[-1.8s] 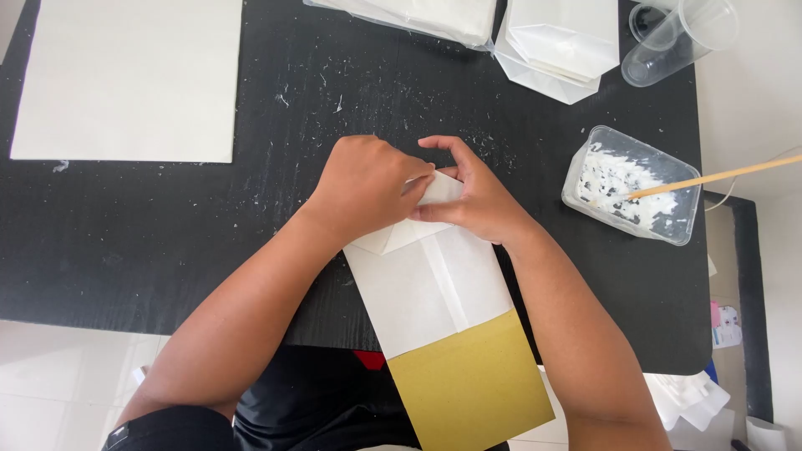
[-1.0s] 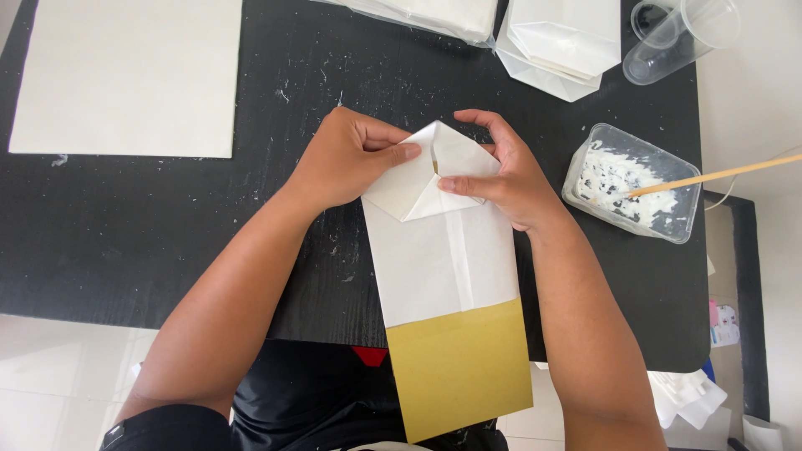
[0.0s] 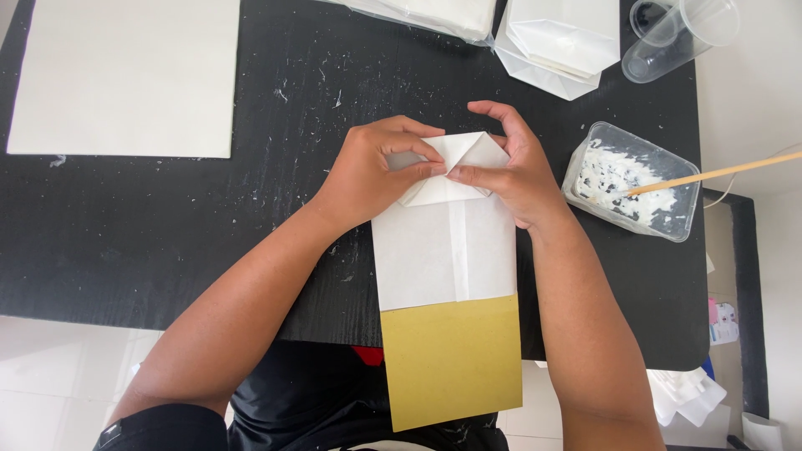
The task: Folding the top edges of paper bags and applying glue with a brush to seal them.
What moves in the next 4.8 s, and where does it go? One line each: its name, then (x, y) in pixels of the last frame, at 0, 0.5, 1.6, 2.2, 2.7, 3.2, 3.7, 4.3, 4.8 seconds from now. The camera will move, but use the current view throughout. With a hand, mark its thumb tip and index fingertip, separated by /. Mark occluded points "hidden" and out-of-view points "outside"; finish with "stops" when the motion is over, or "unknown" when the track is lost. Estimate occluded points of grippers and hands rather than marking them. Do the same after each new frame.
white and yellow paper bag: (447, 279) (446, 282) (443, 278) (448, 278) (445, 280) (448, 278) (439, 251) (431, 251) (436, 245)
wooden glue brush: (712, 174) (712, 174) (712, 174) (712, 174) (712, 174) (712, 174) (712, 174) (712, 174) (755, 161)
left hand: (440, 162)/(447, 151) (434, 177)/(435, 116) (436, 170)/(429, 155) (434, 155)/(429, 152) (436, 173)/(431, 156) (442, 174)/(433, 152) (442, 199)/(438, 143) (431, 202)/(432, 147) (433, 197)/(436, 145)
right hand: (452, 178)/(472, 111) (448, 170)/(469, 109) (444, 168)/(471, 112) (450, 164)/(477, 114) (447, 165)/(474, 114) (447, 163)/(474, 117) (472, 132)/(505, 121) outside (794, 136)/(765, 154)

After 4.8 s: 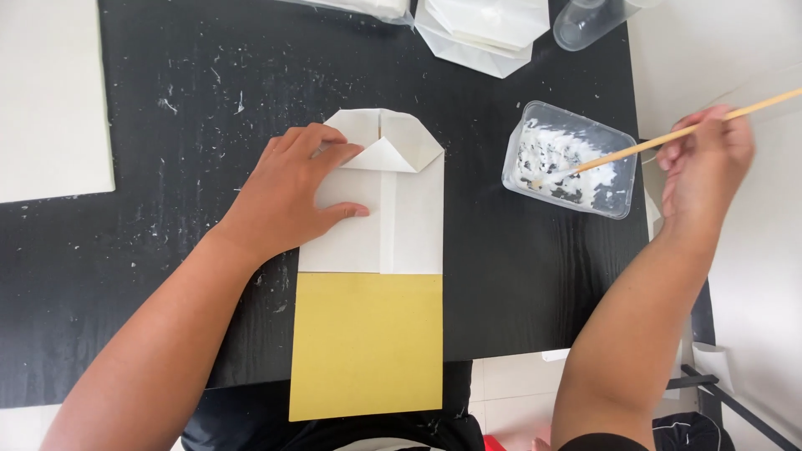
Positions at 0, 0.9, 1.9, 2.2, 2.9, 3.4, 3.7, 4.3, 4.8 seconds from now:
wooden glue brush: (687, 132) (666, 121) (663, 130) (595, 132) (539, 159) (544, 162) (544, 166) (546, 173) (555, 175)
left hand: (362, 210)/(357, 152) (359, 211)/(354, 149) (388, 227)/(405, 162) (396, 217)/(406, 193) (410, 248)/(408, 211) (414, 264)/(408, 211) (415, 268)/(405, 214) (414, 271)/(408, 221) (331, 199)/(384, 176)
right hand: (721, 105)/(696, 125) (717, 107)/(698, 111) (718, 107)/(713, 114) (641, 104)/(639, 112) (528, 148)/(542, 141) (530, 151)/(546, 147) (543, 152)/(560, 150) (536, 161)/(553, 157) (543, 166)/(561, 160)

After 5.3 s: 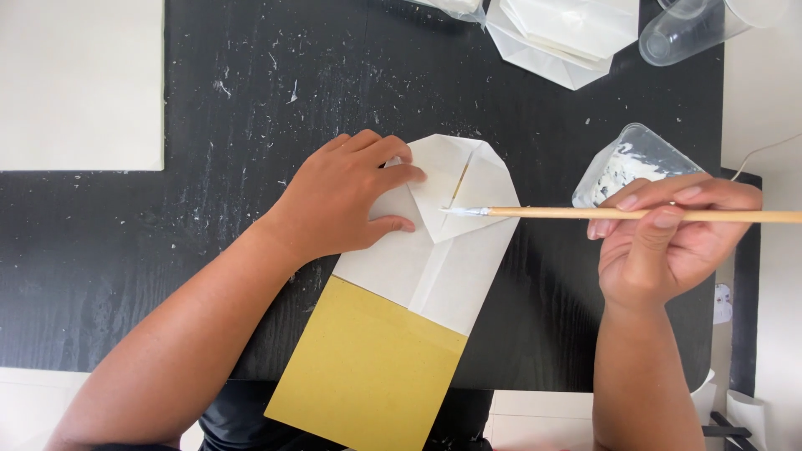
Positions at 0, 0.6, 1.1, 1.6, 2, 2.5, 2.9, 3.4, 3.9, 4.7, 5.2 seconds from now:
white and yellow paper bag: (405, 293) (423, 282) (450, 295) stops
wooden glue brush: (633, 214) (634, 209) (635, 220) (633, 221) (635, 222) (643, 224) (630, 212) (635, 210) (645, 216) (651, 204) (655, 202)
left hand: (413, 228)/(418, 178) (424, 238)/(417, 151) (430, 248)/(452, 187) (429, 246)/(450, 191) (428, 247)/(450, 191) (428, 248)/(448, 191) (429, 249)/(446, 211) stops
right hand: (662, 206)/(685, 199) (684, 214)/(709, 206) (657, 212)/(678, 204) (665, 209)/(684, 200) (657, 208)/(678, 200) (687, 207)/(703, 198) (617, 195)/(630, 190) (622, 196)/(635, 189) (663, 197)/(676, 188) (669, 188)/(683, 178) (650, 185)/(667, 181)

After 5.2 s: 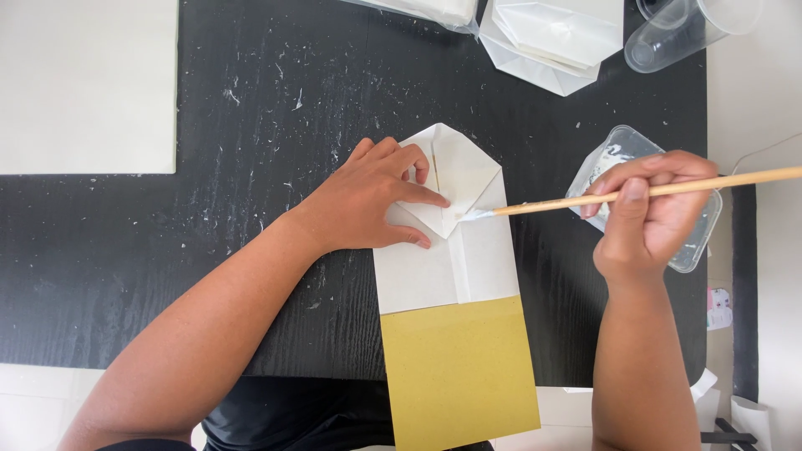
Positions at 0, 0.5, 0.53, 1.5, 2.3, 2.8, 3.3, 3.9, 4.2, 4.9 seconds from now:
wooden glue brush: (639, 193) (635, 179) (638, 182) (635, 192) (634, 201) (632, 208) (636, 197) (650, 190) (704, 183) (744, 194)
right hand: (634, 176)/(649, 173) (634, 157)/(648, 165) (641, 160)/(654, 164) (622, 189)/(640, 173) (607, 196)/(630, 184) (605, 203)/(626, 190) (631, 196)/(648, 179) (639, 185)/(661, 170) (794, 156)/(798, 153) (760, 169)/(766, 183)

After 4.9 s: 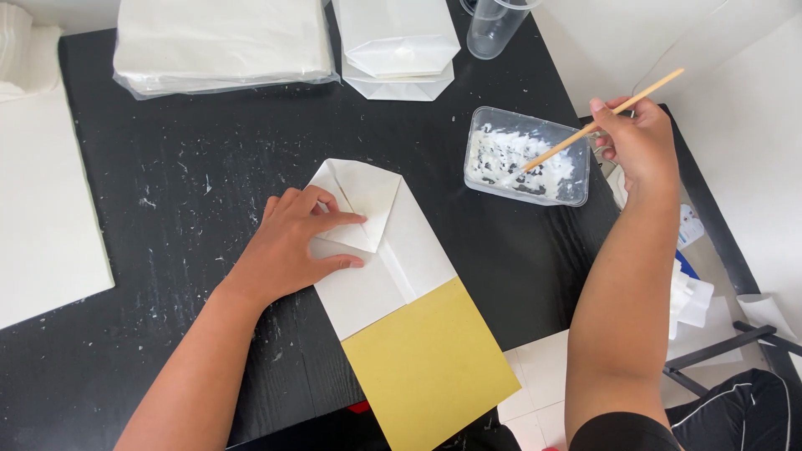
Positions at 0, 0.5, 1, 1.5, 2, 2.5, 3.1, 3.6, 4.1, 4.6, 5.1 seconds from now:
white and yellow paper bag: (396, 298) (392, 301) (389, 302) (385, 300) (384, 301) (388, 300) (375, 296) stops
left hand: (358, 264)/(364, 224) (354, 261)/(359, 225) (342, 253)/(336, 224) (326, 244)/(328, 224) (325, 238)/(324, 210) (333, 237)/(338, 209) (300, 242)/(316, 233) (312, 242)/(303, 237) (315, 249)/(311, 239) (311, 251)/(308, 241) (323, 250)/(323, 225)
right hand: (593, 101)/(605, 110) (697, 77)/(736, 75) (395, 224)/(367, 207) (370, 223)/(356, 210) (367, 219)/(354, 190) (363, 220)/(350, 203) (357, 214)/(336, 205) (356, 226)/(337, 198) (376, 221)/(377, 215) (363, 225)/(352, 209) (358, 226)/(337, 201)

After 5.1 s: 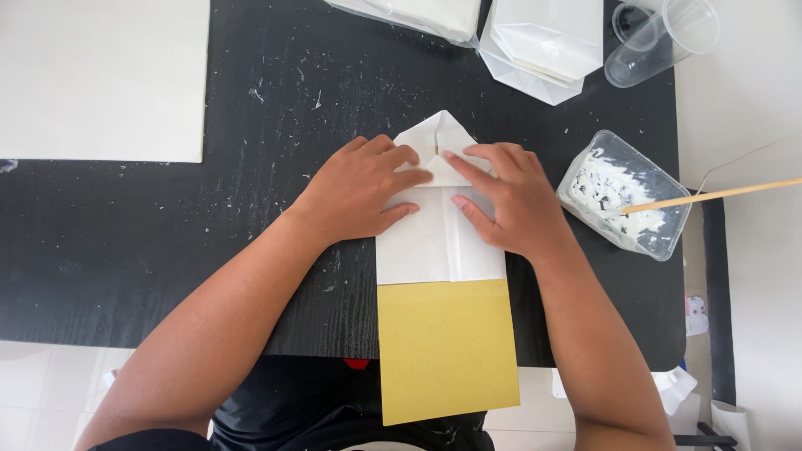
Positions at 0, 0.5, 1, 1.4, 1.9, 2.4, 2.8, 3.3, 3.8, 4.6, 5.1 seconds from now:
white and yellow paper bag: (441, 268) (442, 269) (442, 269) (443, 268) (442, 270) (448, 270) (445, 269) (446, 269) (446, 268) (450, 292) (450, 286)
wooden glue brush: (709, 195) (709, 195) (709, 195) (709, 195) (709, 195) (775, 188) (773, 174) (771, 176) (777, 182) (755, 177) (627, 162)
left hand: (416, 205)/(422, 182) (424, 201)/(421, 172) (419, 199)/(412, 173) (420, 206)/(412, 188) (430, 201)/(439, 162) (425, 197)/(434, 164) (409, 184)/(437, 182) (417, 193)/(447, 183) (420, 192)/(447, 174) (436, 225)/(447, 198) (479, 260)/(475, 171)
right hand: (456, 196)/(447, 164) (471, 186)/(451, 169) (469, 187)/(458, 177) (475, 193)/(474, 196) outside outside/(790, 176) (788, 166)/(774, 164) (794, 167)/(781, 166) outside outside/(783, 184) (640, 158)/(658, 153)

